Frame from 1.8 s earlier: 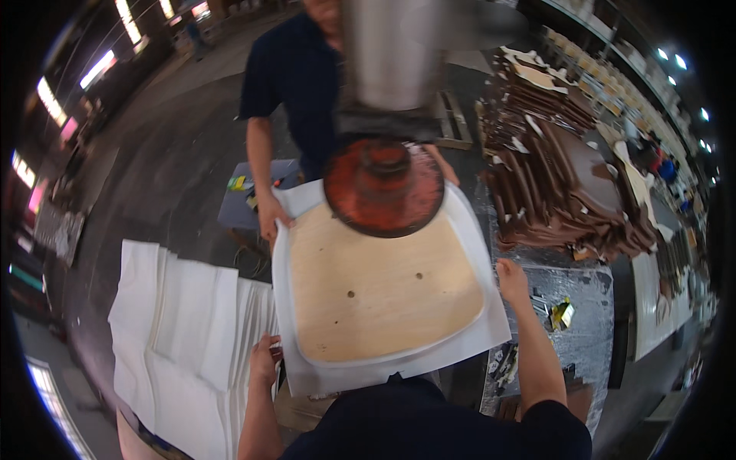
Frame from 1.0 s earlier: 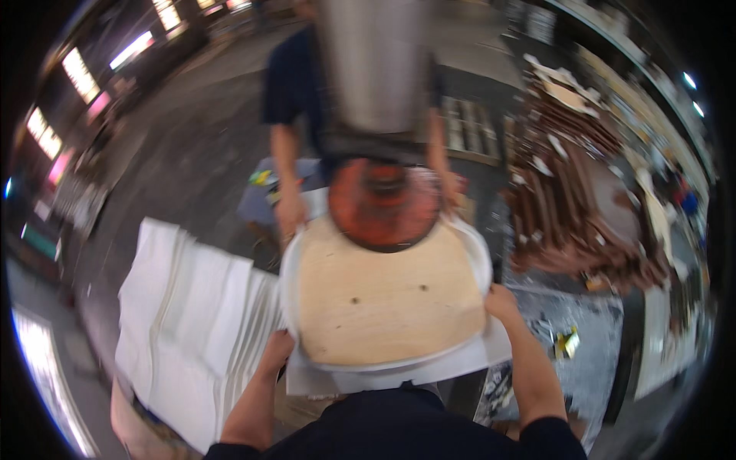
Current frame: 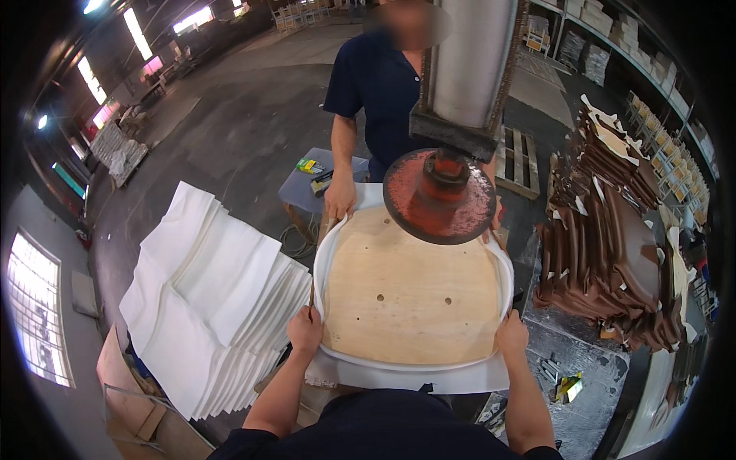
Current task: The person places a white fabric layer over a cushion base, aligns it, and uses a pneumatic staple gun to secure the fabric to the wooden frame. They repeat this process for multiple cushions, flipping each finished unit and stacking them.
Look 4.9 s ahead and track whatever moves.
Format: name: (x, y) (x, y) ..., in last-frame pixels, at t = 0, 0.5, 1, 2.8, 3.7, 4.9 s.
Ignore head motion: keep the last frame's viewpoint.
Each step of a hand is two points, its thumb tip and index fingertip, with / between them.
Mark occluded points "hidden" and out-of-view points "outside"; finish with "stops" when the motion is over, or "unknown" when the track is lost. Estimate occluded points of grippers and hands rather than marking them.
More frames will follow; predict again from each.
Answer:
left hand: (314, 306)/(312, 316) (312, 302)/(310, 311) (311, 301)/(311, 311) (374, 309)/(373, 287) (348, 365)/(353, 379) (431, 377)/(426, 365)
right hand: (504, 315)/(509, 315) (502, 318)/(508, 318) (501, 318)/(506, 323) (436, 305)/(446, 283) (416, 380)/(417, 368) (460, 371)/(460, 361)

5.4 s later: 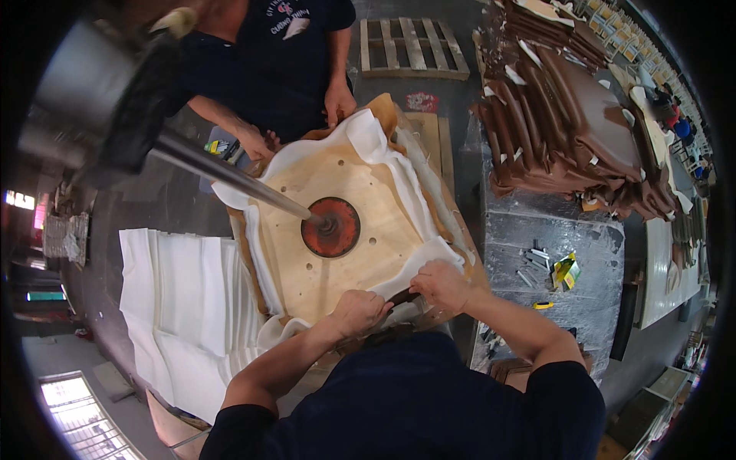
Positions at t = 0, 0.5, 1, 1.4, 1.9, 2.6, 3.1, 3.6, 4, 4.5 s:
white fabric padding sheet: (333, 236) (344, 239) (366, 240) (354, 231) (354, 243) (333, 241) stops
brown leather seat cover: (336, 239) (347, 239) (365, 242) (353, 236) (350, 241) (340, 238) (341, 233) stops
gray pneumatic staple gun: (489, 340) (489, 340) (489, 340) (501, 314) (490, 331) (468, 344) (452, 311) (439, 284) (438, 280) (434, 280)
left hand: (393, 305)/(376, 307) (372, 318)/(356, 313) (362, 313)/(359, 292) (365, 308)/(348, 276) (393, 321)/(386, 307) (407, 290)/(399, 284) (409, 288)/(401, 281) stops
right hand: (411, 290)/(416, 287) (417, 285)/(415, 273) (540, 338)/(538, 338) (501, 317)/(512, 316) (486, 328)/(493, 321) (449, 354)/(457, 340) (433, 320)/(438, 320) (420, 292)/(429, 283) (419, 291)/(429, 279) (414, 291)/(423, 286)

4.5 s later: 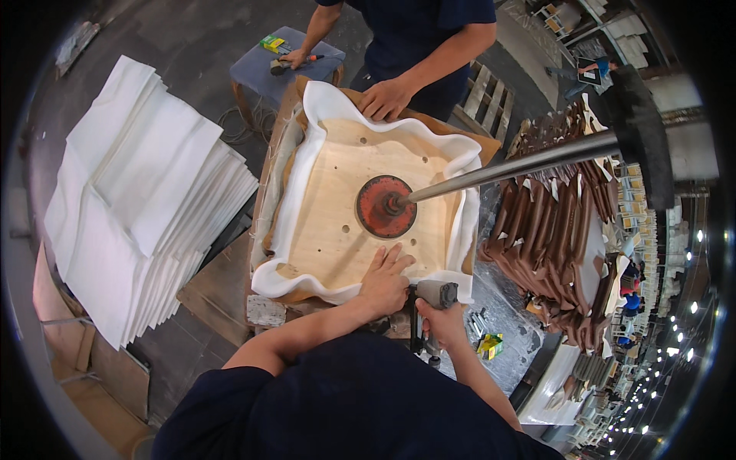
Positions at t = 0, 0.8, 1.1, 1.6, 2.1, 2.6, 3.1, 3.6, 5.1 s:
gray pneumatic staple gun: (434, 300) (436, 303) (435, 302) (423, 320) (424, 316) (405, 328) (375, 309) (379, 312) (438, 298)
left hand: (406, 292)/(403, 287) (408, 288)/(402, 284) (409, 288)/(402, 284) (355, 325)/(353, 311) (349, 305)/(339, 299) (352, 293)/(342, 291) (355, 292)/(348, 289) (355, 291)/(356, 286) (405, 292)/(401, 284)
right hand: (416, 301)/(422, 300) (419, 301)/(424, 303) (418, 300)/(423, 303) (402, 318)/(419, 301) (405, 314)/(422, 304) (385, 329)/(392, 323) (361, 313)/(366, 315) (360, 315)/(368, 316) (419, 303)/(427, 303)

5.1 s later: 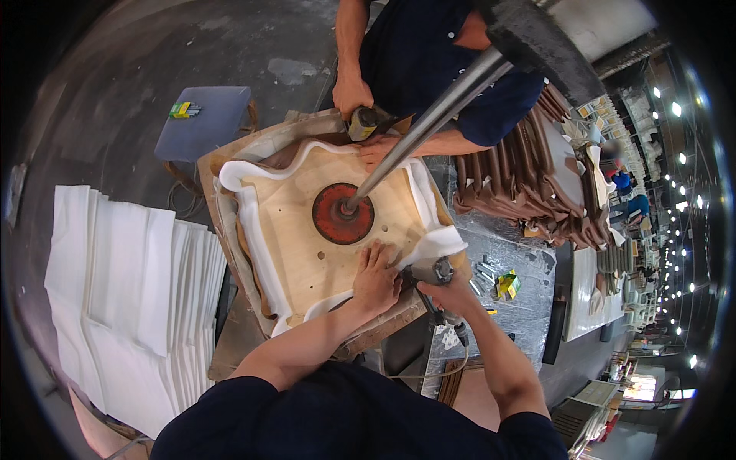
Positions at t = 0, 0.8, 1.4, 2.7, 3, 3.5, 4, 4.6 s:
gray pneumatic staple gun: (430, 275) (422, 278) (420, 281) (410, 289) (413, 298) (409, 298) (407, 302) (403, 305)
left hand: (400, 282)/(394, 276) (398, 289)/(390, 282) (393, 290)/(387, 283) (382, 297)/(374, 289) (381, 302)/(370, 293) (379, 295)/(375, 287) (376, 298)/(369, 293) (369, 296)/(367, 292)
right hand: (417, 287)/(425, 282) (411, 290)/(419, 284) (407, 292)/(415, 286) (398, 301)/(406, 294) (399, 311)/(406, 303) (394, 310)/(399, 304) (392, 312)/(398, 306) (387, 315)/(394, 311)

